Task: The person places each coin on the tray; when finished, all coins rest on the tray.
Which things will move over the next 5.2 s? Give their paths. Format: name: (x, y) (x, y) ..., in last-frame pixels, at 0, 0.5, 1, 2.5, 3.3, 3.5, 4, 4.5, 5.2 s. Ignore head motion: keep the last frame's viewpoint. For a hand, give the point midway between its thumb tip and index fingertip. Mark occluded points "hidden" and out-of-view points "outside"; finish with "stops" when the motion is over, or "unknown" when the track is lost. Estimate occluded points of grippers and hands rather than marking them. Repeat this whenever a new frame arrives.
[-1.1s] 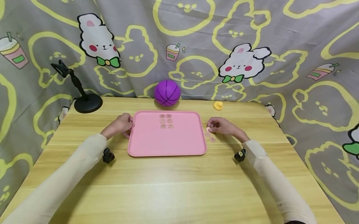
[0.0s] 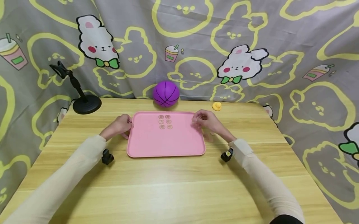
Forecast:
gold coin: (194, 120) (173, 127) (164, 130) (162, 133) stops
right hand: (194, 119) (173, 127) (165, 129) (170, 132) (183, 127) (186, 125) (198, 122) (210, 128) (212, 127)

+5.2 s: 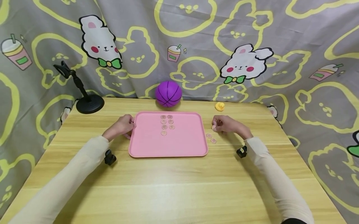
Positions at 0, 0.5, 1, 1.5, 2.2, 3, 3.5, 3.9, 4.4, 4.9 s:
gold coin: (214, 127) (203, 123) (186, 128) (178, 133) (175, 133) (172, 133) stops
right hand: (215, 128) (204, 121) (187, 128) (179, 133) (177, 134) (178, 131) (189, 125) (205, 127) (209, 135) (211, 132)

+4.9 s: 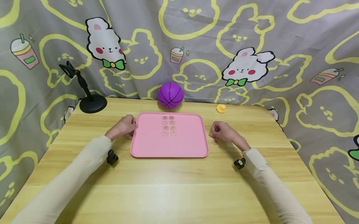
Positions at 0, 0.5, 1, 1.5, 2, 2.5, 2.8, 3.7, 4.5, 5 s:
gold coin: (211, 134) (197, 130) (180, 137) (167, 140) stops
right hand: (212, 133) (197, 130) (179, 137) (169, 139) (168, 140) (166, 139) (167, 137) (171, 136) (197, 130) (210, 132)

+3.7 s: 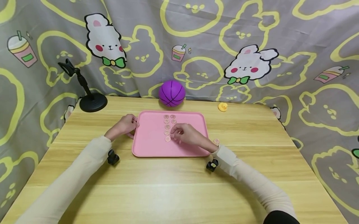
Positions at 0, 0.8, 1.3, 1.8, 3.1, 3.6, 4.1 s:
gold coin: (217, 141) (217, 141) (217, 141) (217, 142) (202, 131) (181, 138) (180, 138)
right hand: (173, 136) (199, 129) (212, 131) (216, 141) (202, 131) (181, 139) (182, 139)

